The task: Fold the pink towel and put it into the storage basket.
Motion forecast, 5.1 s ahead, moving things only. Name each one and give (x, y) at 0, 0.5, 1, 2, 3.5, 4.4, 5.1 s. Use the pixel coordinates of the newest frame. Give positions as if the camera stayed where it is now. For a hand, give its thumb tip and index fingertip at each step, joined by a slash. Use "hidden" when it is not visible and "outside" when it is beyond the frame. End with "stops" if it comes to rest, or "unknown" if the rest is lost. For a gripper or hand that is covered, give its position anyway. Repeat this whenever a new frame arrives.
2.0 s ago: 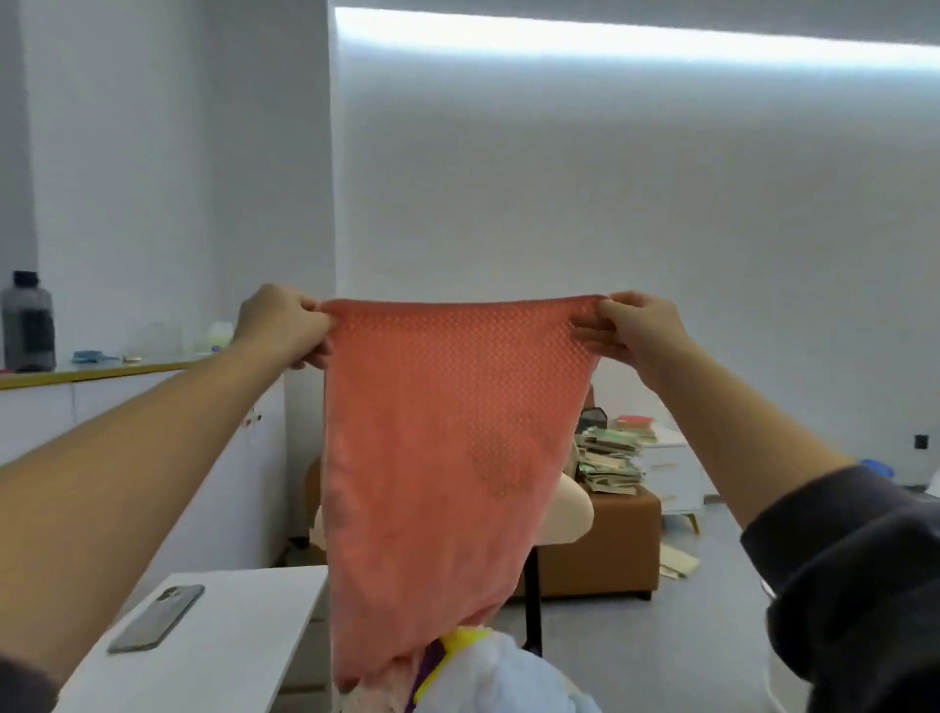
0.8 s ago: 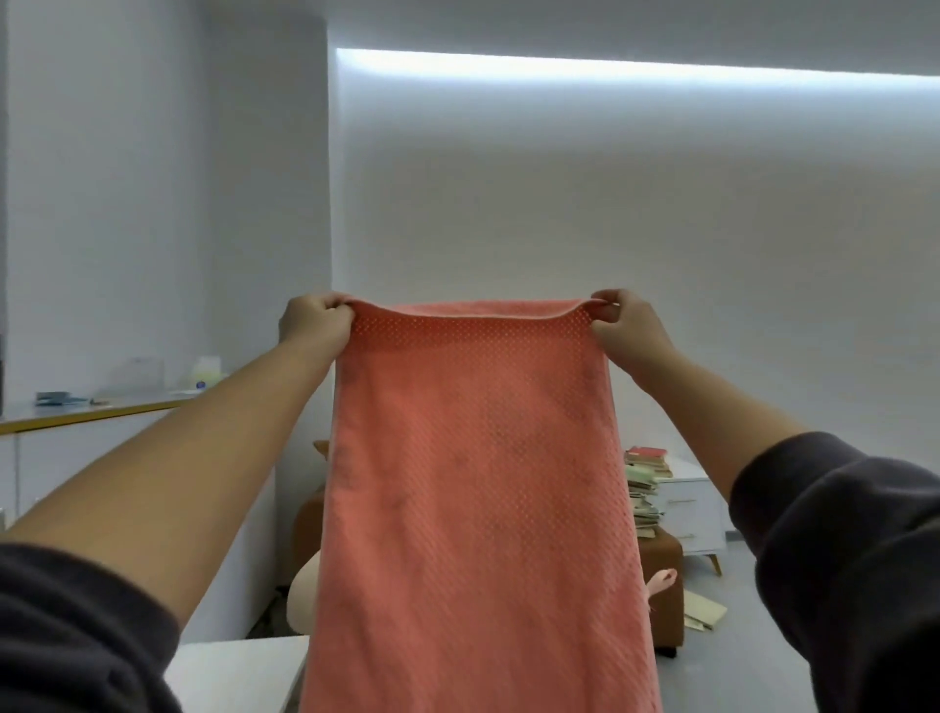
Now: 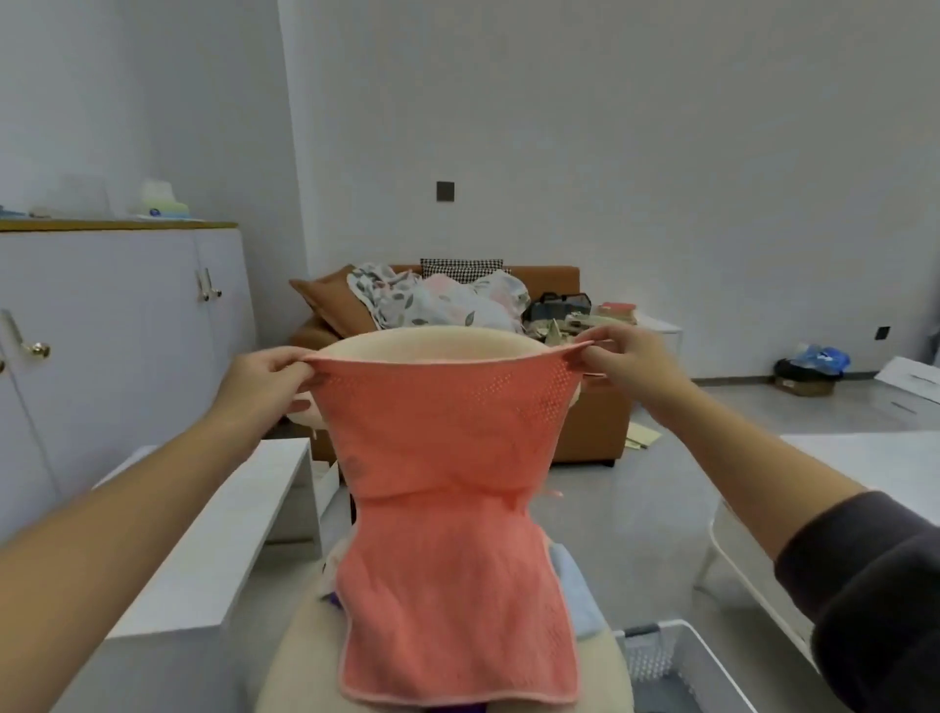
pink towel: (452, 507) (449, 592) (446, 598) (450, 562) (456, 449) (466, 478) (450, 457)
left hand: (311, 364)/(329, 359) (324, 619)/(344, 619) outside/(379, 652) (342, 596)/(356, 576) (308, 330)/(336, 326) (325, 353)/(348, 354) (306, 299)/(318, 317)
right hand: (578, 351)/(571, 346) (576, 601)/(568, 600) outside/(532, 649) (575, 561)/(564, 557) (614, 324)/(592, 319) (595, 320)/(581, 329) (601, 296)/(587, 308)

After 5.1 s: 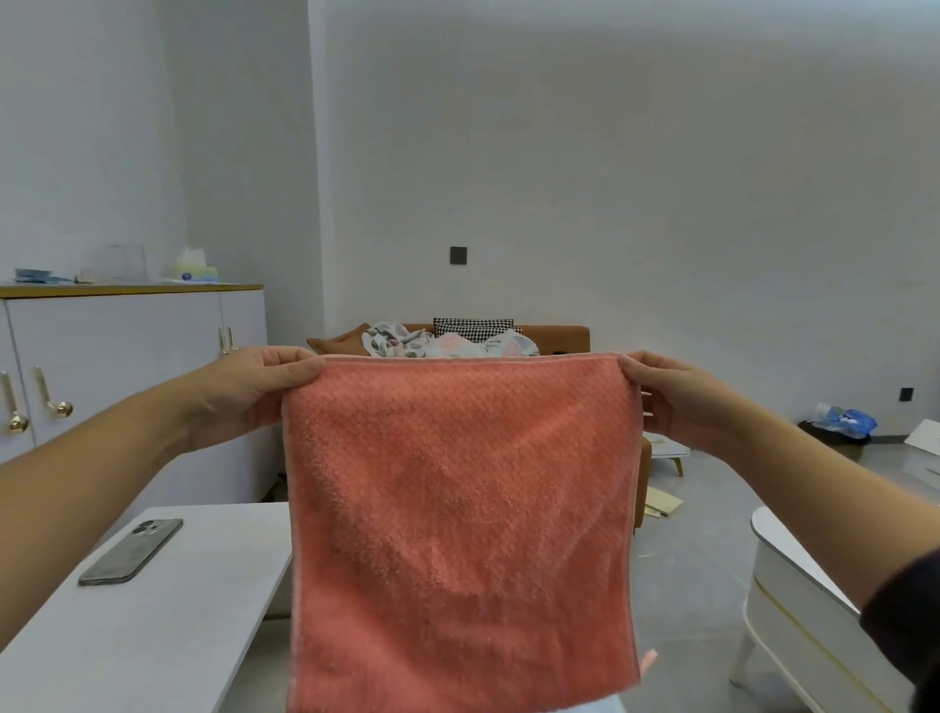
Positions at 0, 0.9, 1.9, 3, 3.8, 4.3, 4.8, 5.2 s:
pink towel: (463, 529) (451, 513) (458, 541) (459, 659) (458, 648) (456, 638) (459, 635) (459, 645)
left hand: (327, 370)/(336, 383) (319, 356)/(337, 375) (321, 473)/(341, 485) (356, 586)/(365, 602) (358, 588)/(363, 598) (349, 568)/(336, 567) (347, 574)/(346, 596) (359, 618)/(366, 633)
right hand: (613, 363)/(600, 375) (604, 365)/(589, 378) (603, 464)/(588, 476) (547, 581)/(543, 596) (547, 572)/(550, 591) (555, 560)/(561, 562) (562, 559)/(562, 583) (552, 594)/(538, 617)

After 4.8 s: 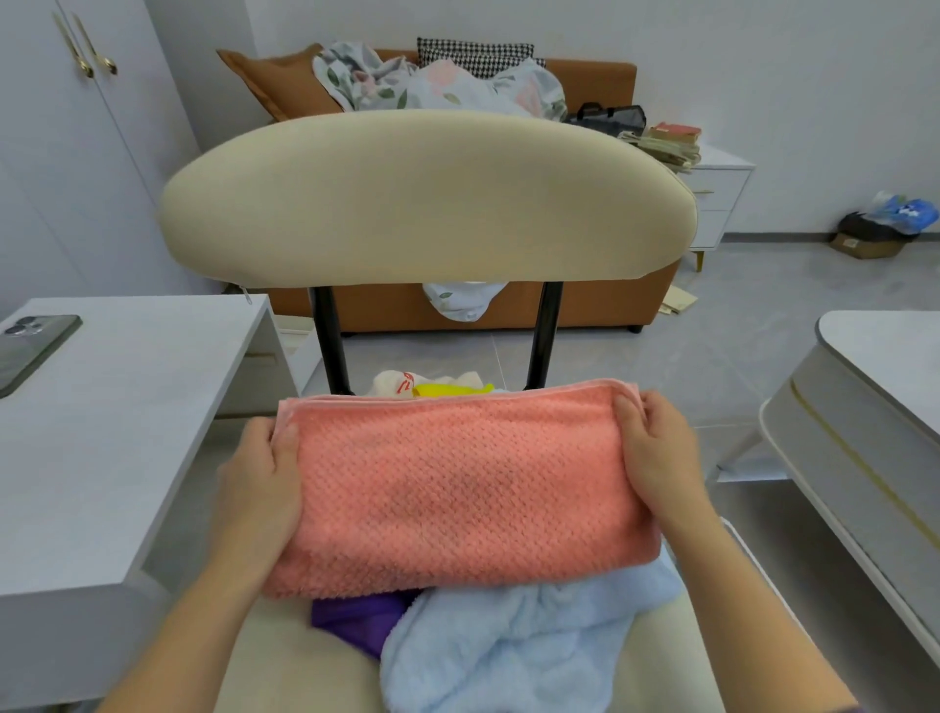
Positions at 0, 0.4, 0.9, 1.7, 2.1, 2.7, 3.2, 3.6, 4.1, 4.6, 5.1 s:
pink towel: (466, 490) (465, 496) (465, 499) (465, 504) (465, 509) (467, 503) (466, 499) (462, 486) (441, 479) (435, 535) (445, 521)
left hand: (289, 412)/(296, 436) (318, 466)/(334, 477) (275, 492)/(281, 531) (292, 513)/(301, 537) (289, 513)/(296, 557) (292, 509)/(301, 547) (303, 512)/(303, 517) (292, 475)/(302, 471) (351, 577)/(348, 540) (373, 606)/(405, 595) (361, 539)/(347, 449)
right hand: (621, 390)/(615, 421) (604, 439)/(573, 458) (630, 468)/(629, 484) (631, 537)/(623, 556) (633, 541)/(679, 577) (632, 503)/(618, 519) (621, 500)/(608, 506) (626, 445)/(617, 446) (587, 325)/(585, 302) (453, 642)/(428, 529) (496, 596)/(446, 528)

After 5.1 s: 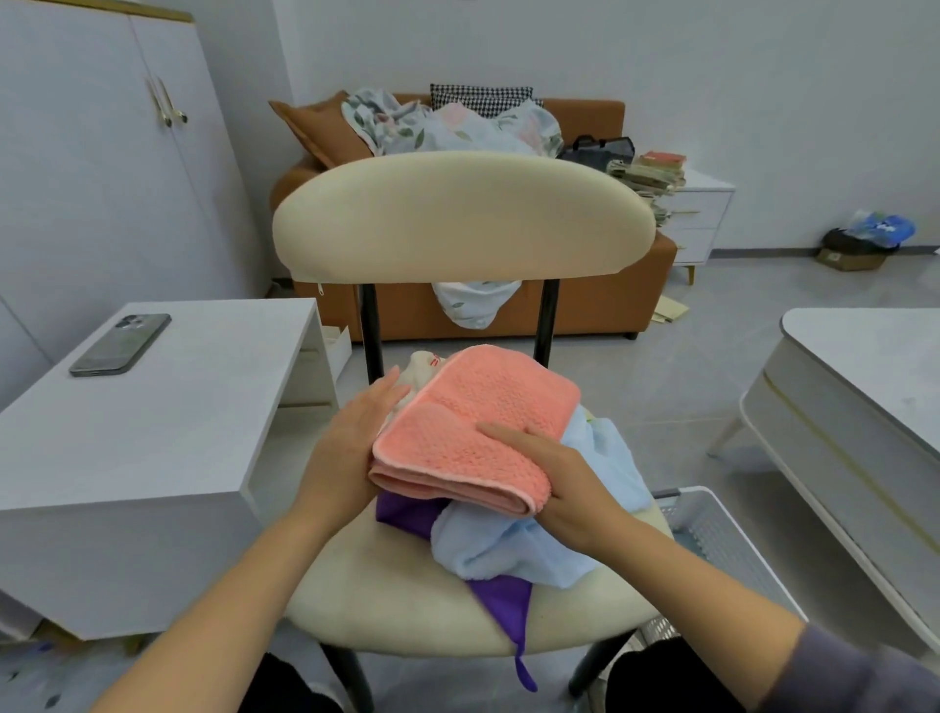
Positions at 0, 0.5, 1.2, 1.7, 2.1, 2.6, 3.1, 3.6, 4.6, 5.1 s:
pink towel: (477, 426) (533, 270) (518, 179) (511, 441) (496, 463) stops
left hand: (419, 442)/(409, 381) (469, 221)/(478, 212) (428, 74)/(436, 72) (429, 485)/(446, 473) (433, 492)/(437, 513) (428, 469)/(416, 485) (424, 520)/(431, 510) (431, 524)/(424, 528) (439, 536)/(435, 522) (446, 551)/(439, 533)
right hand: (513, 478)/(480, 423) (575, 228)/(561, 207) (585, 105)/(580, 86) (563, 496)/(553, 483) (540, 482)/(558, 522) (558, 471)/(569, 492) (576, 503)/(550, 489) (569, 515)/(542, 487) stops

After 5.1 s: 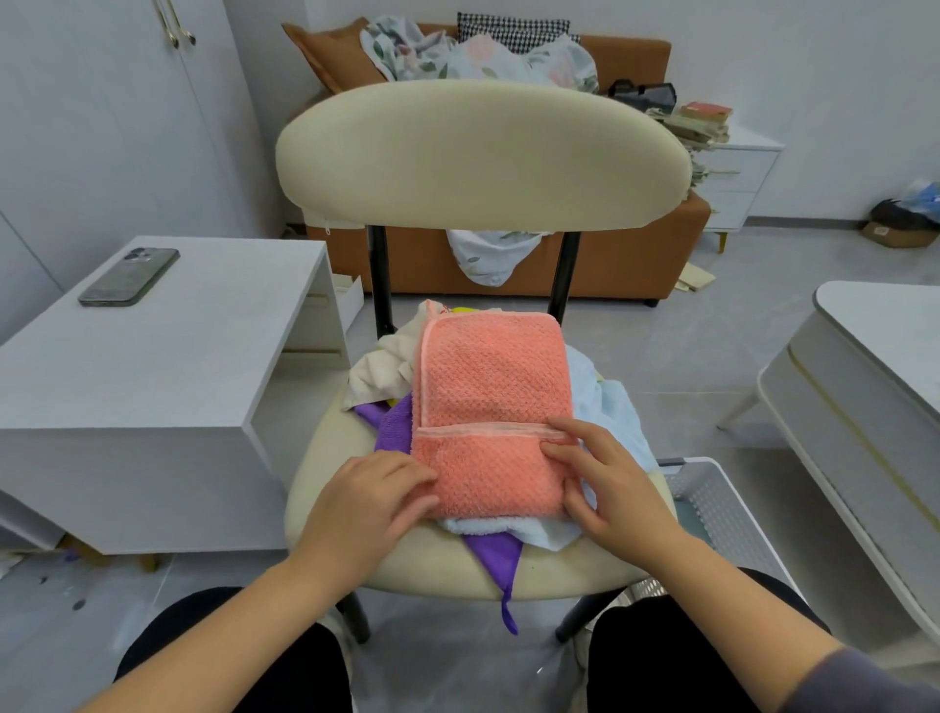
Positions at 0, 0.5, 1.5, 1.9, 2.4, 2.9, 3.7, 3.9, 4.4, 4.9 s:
pink towel: (492, 415) (493, 415) (495, 409) (495, 392) (497, 344) (494, 350) (496, 416) (496, 411) (495, 407) (491, 394)
left hand: (440, 499)/(435, 482) (439, 489)/(428, 485) (414, 490)/(451, 442) (426, 453)/(447, 401) (434, 298)/(429, 318) (441, 302)/(433, 314) (464, 462)/(454, 418) (458, 446)/(443, 428) (440, 427)/(445, 409) (428, 459)/(463, 415)
right hand: (569, 477)/(544, 449) (569, 477)/(543, 449) (571, 497)/(540, 425) (570, 461)/(555, 414) (569, 310)/(559, 342) (563, 320)/(551, 343) (549, 443)/(563, 414) (556, 439)/(579, 454) (560, 412)/(566, 406) (557, 459)/(540, 411)

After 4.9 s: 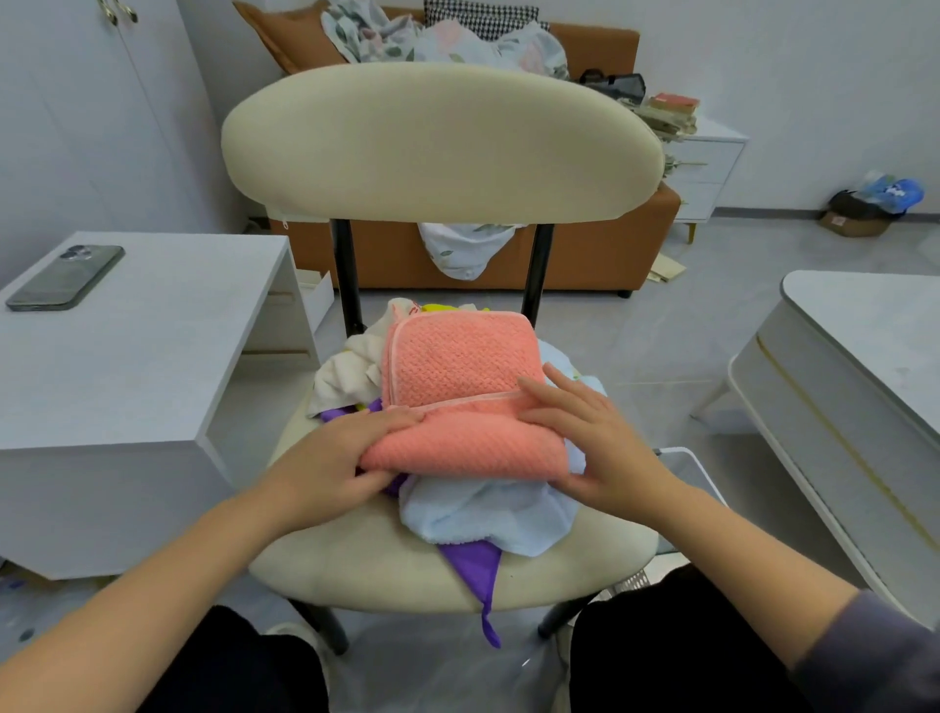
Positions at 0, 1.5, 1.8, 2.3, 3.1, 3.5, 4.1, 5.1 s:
pink towel: (464, 397) (466, 353) (466, 380) (498, 401) (728, 357) (743, 431) (660, 511) (636, 505)
left hand: (399, 469)/(435, 421) (433, 353)/(416, 319) (415, 410)/(418, 341) (522, 324)/(497, 278) (735, 264)/(715, 280) (791, 387)/(772, 393) (641, 492)/(635, 481) (619, 538)/(631, 499)
right hand: (534, 462)/(516, 413) (520, 353)/(526, 332) (535, 401)/(541, 363) (560, 303)/(568, 258) (729, 391)/(720, 382) (771, 427)/(755, 423) (662, 511)/(659, 509) (657, 518)/(649, 489)

